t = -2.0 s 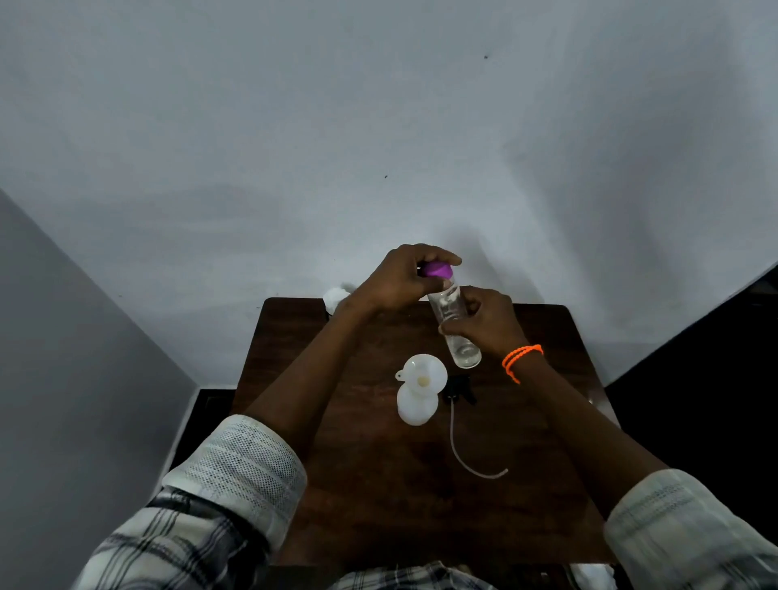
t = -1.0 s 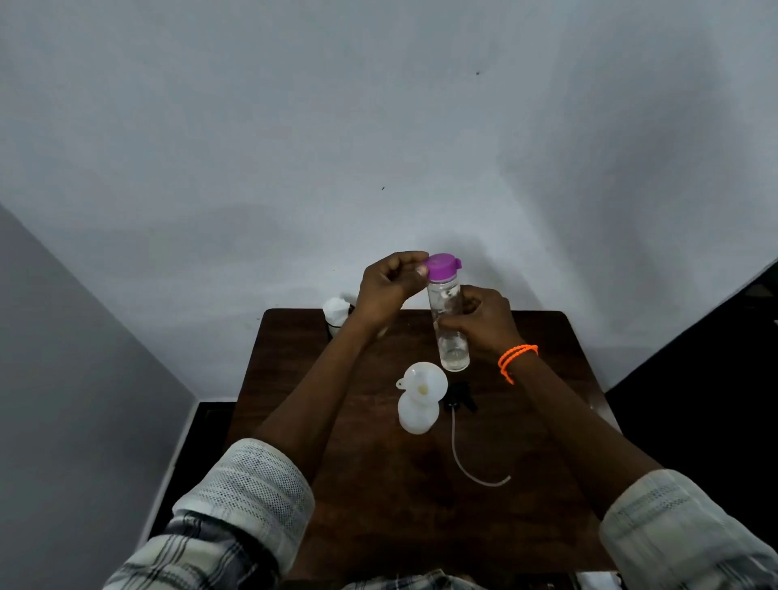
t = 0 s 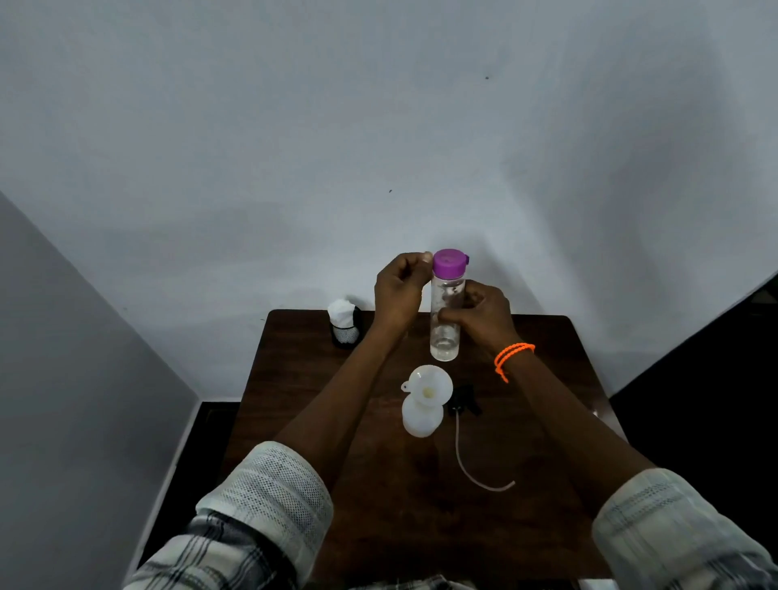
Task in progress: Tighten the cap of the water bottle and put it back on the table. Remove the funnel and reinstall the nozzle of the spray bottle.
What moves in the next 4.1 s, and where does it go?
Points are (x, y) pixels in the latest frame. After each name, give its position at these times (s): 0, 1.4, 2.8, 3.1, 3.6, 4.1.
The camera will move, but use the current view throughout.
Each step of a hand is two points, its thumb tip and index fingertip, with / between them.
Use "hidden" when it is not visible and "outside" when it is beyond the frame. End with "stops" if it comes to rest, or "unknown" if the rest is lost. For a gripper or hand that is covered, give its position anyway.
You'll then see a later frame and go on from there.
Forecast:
clear water bottle: (446, 316) (413, 308) (390, 319) stops
purple bottle cap: (450, 263) (417, 271) (391, 292) stops
left hand: (430, 260)/(430, 265) (419, 281)/(407, 266) (399, 340)/(393, 344) (399, 357)/(400, 381) (405, 393)/(407, 391) (404, 385)/(408, 386)
right hand: (440, 317)/(445, 300) (408, 316)/(409, 298) (416, 341)/(416, 323) (429, 352)/(428, 348) (448, 375)/(448, 370) (449, 380)/(447, 375)

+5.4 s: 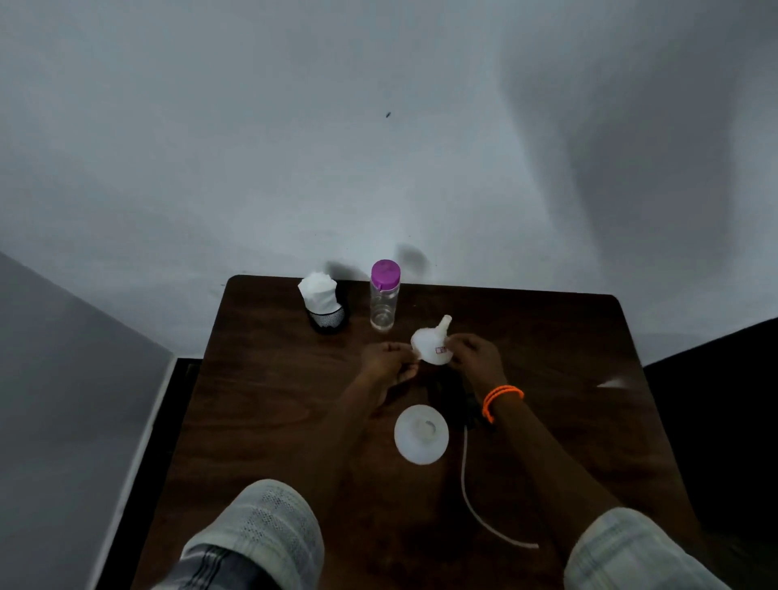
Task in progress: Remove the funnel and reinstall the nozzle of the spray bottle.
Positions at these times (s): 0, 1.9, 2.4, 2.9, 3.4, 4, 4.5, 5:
white spray bottle body: (421, 434) (429, 432) (413, 428) (405, 428) (404, 430) (411, 425) (419, 419) (419, 422)
black spray nozzle with tube: (469, 408) (464, 399) (534, 353) (537, 343) (554, 330) (451, 364) (429, 379) (431, 378)
left hand: (416, 356)/(415, 353) (435, 466)/(419, 397) (431, 467)/(408, 407) (424, 486)/(400, 411) (422, 492)/(399, 412) (432, 494)/(403, 411) (448, 479)/(411, 397) (453, 484)/(414, 405)
right hand: (445, 344)/(443, 343) (445, 411)/(469, 398) (536, 353)/(534, 348) (547, 345)/(549, 348) (551, 362)/(550, 332) (433, 420)/(436, 380) (414, 424)/(419, 396) (404, 427)/(421, 403)

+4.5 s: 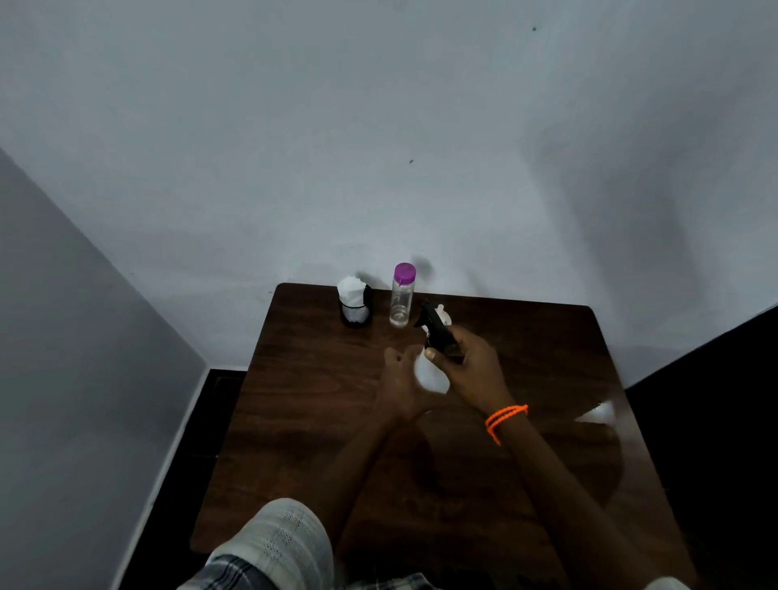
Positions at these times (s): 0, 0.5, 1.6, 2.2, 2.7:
right hand: (427, 353)/(431, 336) (421, 355)/(432, 341) (420, 351)/(426, 342) (427, 346)/(432, 308) (452, 303)/(439, 319)

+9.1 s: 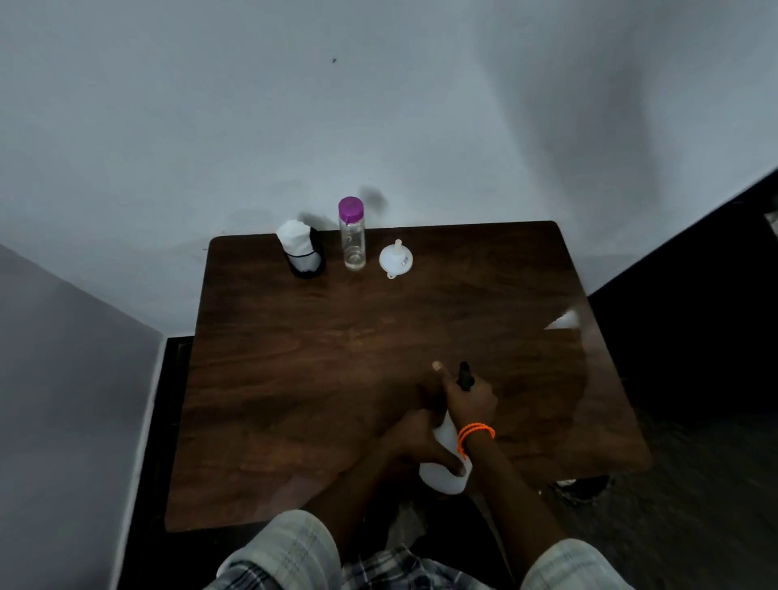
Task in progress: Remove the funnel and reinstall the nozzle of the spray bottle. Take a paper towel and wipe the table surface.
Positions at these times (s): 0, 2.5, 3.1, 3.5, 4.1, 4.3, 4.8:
white spray bottle body: (445, 460) (441, 314) (445, 252) (445, 246) stops
black spray nozzle with tube: (466, 377) (447, 266) (464, 212) (460, 205) (442, 207) stops
left hand: (464, 481)/(446, 430) (446, 335)/(434, 313) (450, 279)/(439, 260) (454, 270)/(436, 255) (321, 268)/(321, 264) (286, 262)/(288, 253) (278, 254)/(282, 241)
right hand: (436, 364)/(448, 392) (441, 300)/(456, 281) (457, 243)/(466, 222) (454, 237)/(463, 218) (350, 280)/(350, 274) (306, 254)/(304, 252) (291, 242)/(292, 246)

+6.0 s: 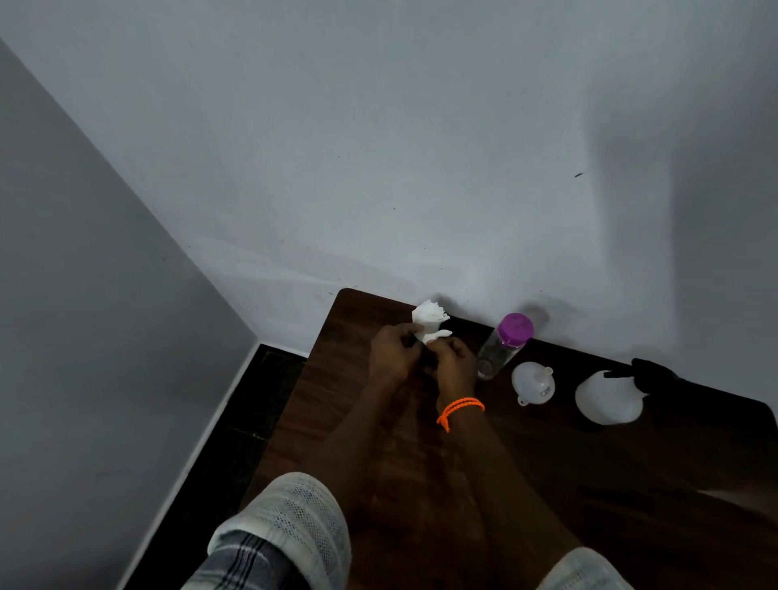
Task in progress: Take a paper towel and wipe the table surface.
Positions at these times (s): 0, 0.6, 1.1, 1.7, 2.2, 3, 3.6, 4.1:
white paper towel: (435, 335) (430, 332) (430, 334) (443, 349) (384, 378) (367, 352) (328, 388) (280, 488)
left hand: (420, 345)/(420, 330) (427, 328)/(430, 340) (420, 328)/(421, 346) (391, 316)/(396, 329) (364, 363)/(371, 371) (356, 378)/(355, 349) (316, 426)/(313, 390) (270, 562)/(269, 517)
right hand: (425, 347)/(424, 343) (431, 347)/(427, 340) (437, 341)/(436, 333) (459, 348)/(460, 346) (413, 374)/(417, 371) (358, 392)/(368, 360) (315, 435)/(327, 399) (271, 559)/(282, 517)

